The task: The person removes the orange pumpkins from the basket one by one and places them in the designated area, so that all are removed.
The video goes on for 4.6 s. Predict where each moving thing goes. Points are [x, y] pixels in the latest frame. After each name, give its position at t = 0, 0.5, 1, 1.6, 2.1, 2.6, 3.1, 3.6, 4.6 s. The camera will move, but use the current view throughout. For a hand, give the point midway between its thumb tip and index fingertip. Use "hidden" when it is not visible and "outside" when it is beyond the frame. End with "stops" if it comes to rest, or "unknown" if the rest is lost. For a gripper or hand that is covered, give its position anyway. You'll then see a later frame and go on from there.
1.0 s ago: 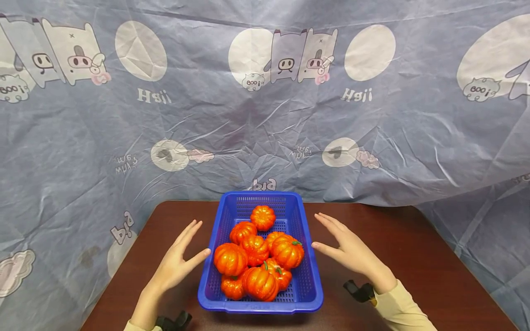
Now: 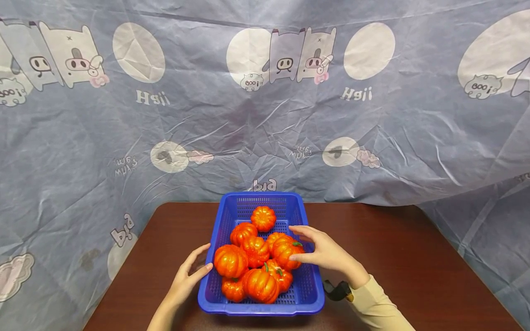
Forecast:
orange pumpkin: [288, 254] [288, 253] [288, 255] [287, 252] [302, 242] [320, 236] [331, 234] [331, 243] [329, 236]
right hand: [296, 243] [292, 248] [292, 252] [291, 249] [309, 238] [331, 233] [339, 232] [337, 241] [338, 235]

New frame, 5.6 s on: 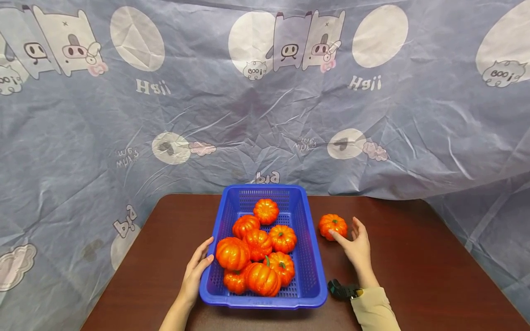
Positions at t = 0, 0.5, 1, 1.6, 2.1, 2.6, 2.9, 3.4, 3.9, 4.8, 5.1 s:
orange pumpkin: [263, 279] [263, 279] [263, 279] [263, 279] [263, 279] [263, 278] [264, 279] [265, 276] [282, 264] [340, 233] [352, 229]
right hand: [350, 223] [355, 216] [343, 222] [308, 241] [281, 256] [270, 270] [269, 274] [271, 272] [290, 259] [349, 232] [361, 228]

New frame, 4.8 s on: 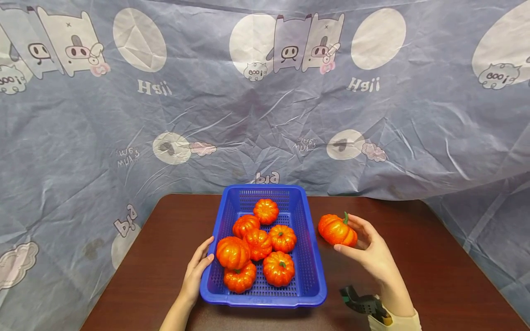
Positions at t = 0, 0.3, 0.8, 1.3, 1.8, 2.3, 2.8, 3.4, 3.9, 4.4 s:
orange pumpkin: [340, 233] [351, 229] [362, 230] [364, 238] [363, 240] [363, 234] [363, 229] stops
right hand: [348, 231] [360, 227] [370, 229] [372, 238] [372, 241] [378, 241] [374, 236] [376, 234] [379, 219] [349, 195]

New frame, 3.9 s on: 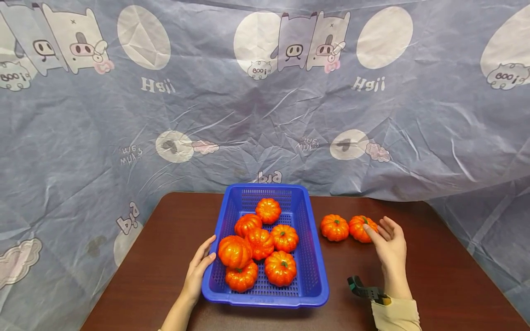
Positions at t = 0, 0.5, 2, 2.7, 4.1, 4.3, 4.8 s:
orange pumpkin: [235, 252] [235, 252] [235, 252] [235, 251] [243, 229] [249, 219] [280, 203]
right hand: [383, 220] [353, 195] [251, 222] [243, 244] [252, 222] [259, 212] [293, 200]

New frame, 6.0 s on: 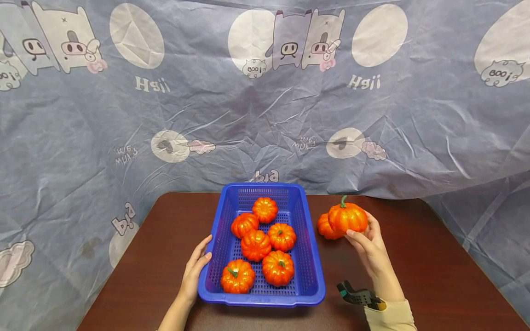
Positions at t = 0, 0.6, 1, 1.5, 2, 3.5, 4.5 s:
orange pumpkin: [348, 219] [373, 224] [388, 228] [395, 241] [396, 243] [390, 229] [390, 229]
right hand: [361, 219] [385, 225] [400, 234] [407, 244] [408, 249] [410, 225] [331, 184]

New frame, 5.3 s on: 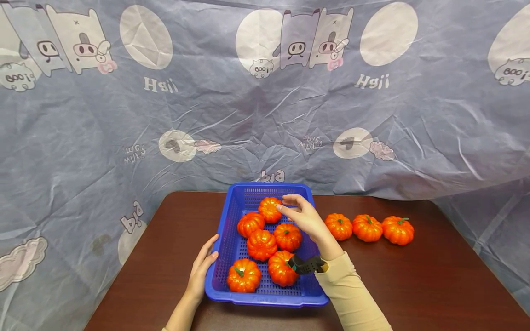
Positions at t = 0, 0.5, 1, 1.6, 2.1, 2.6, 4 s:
orange pumpkin: [262, 246] [262, 246] [261, 245] [258, 248] [260, 246] [265, 226] [333, 221]
right hand: [286, 203] [273, 216] [268, 234] [268, 245] [268, 243] [273, 225] [343, 221]

